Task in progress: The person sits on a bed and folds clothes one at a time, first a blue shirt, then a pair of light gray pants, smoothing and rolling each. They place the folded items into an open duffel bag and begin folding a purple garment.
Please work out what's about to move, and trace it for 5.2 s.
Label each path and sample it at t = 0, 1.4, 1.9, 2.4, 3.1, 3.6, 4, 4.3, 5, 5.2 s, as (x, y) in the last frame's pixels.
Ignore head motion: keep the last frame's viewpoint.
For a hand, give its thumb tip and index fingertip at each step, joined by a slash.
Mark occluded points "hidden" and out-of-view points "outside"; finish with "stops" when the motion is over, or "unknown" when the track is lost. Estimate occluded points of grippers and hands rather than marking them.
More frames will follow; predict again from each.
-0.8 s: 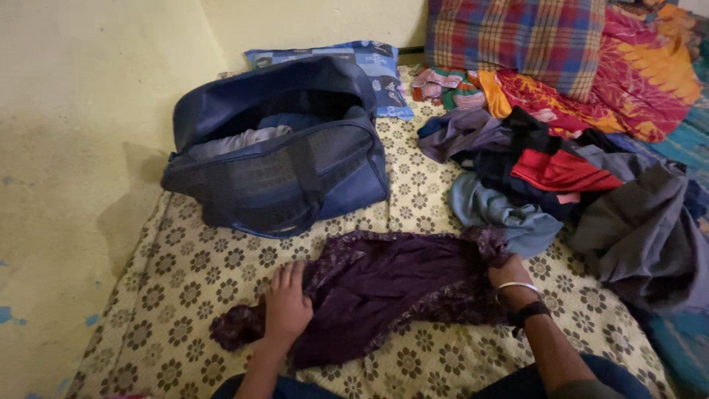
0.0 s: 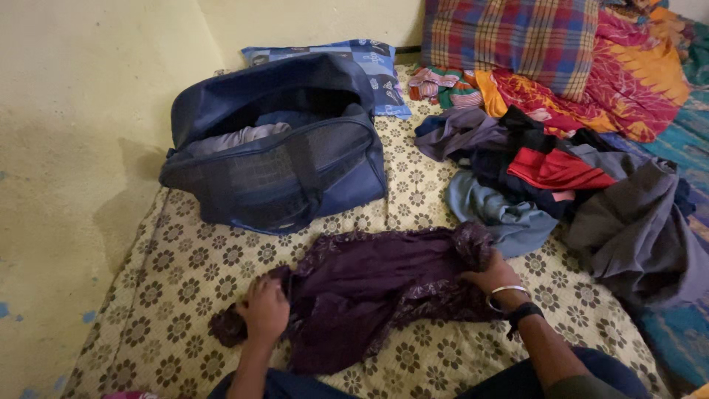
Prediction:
dark purple lace-trimmed garment: (371, 288) (378, 285) (378, 283) (364, 280) (356, 277) (358, 277) (358, 277) (354, 277) (354, 279) (365, 277)
left hand: (283, 287)/(277, 277) (317, 329)/(301, 269) (303, 301)/(295, 273) (271, 301)/(267, 279) (297, 309)/(270, 285) (299, 307)/(273, 282) (305, 306)/(273, 281) (308, 309)/(273, 283) (304, 328)/(274, 273) (282, 313)/(277, 280)
right hand: (463, 271)/(489, 247) (496, 248)/(494, 252) (469, 267)/(485, 258) (458, 267)/(472, 258) (432, 288)/(467, 256) (438, 291)/(461, 262) (437, 291)/(463, 256) (438, 292)/(455, 263) (443, 280)/(457, 263) (472, 266)/(472, 272)

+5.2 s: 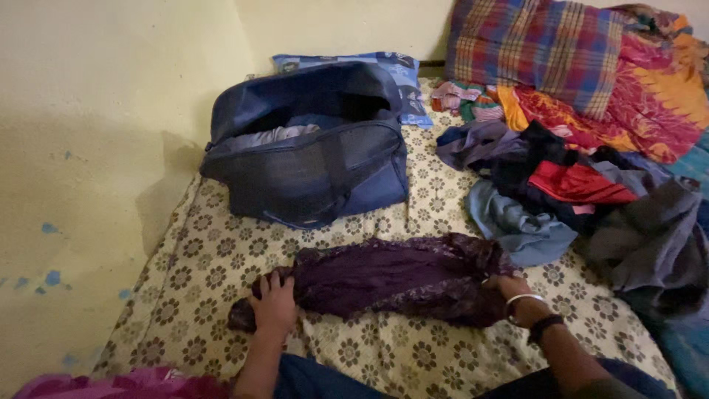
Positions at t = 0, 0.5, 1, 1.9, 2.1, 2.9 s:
left hand: (296, 309)/(292, 277) (289, 309)/(243, 281) (276, 293)/(252, 266) (294, 285)/(245, 275) (296, 285)/(247, 274) (303, 283)/(254, 269)
right hand: (486, 276)/(486, 282) (495, 278)/(506, 285) (477, 282)/(499, 273) (470, 277)/(496, 265) (453, 279)/(478, 260) (452, 273)/(474, 272)

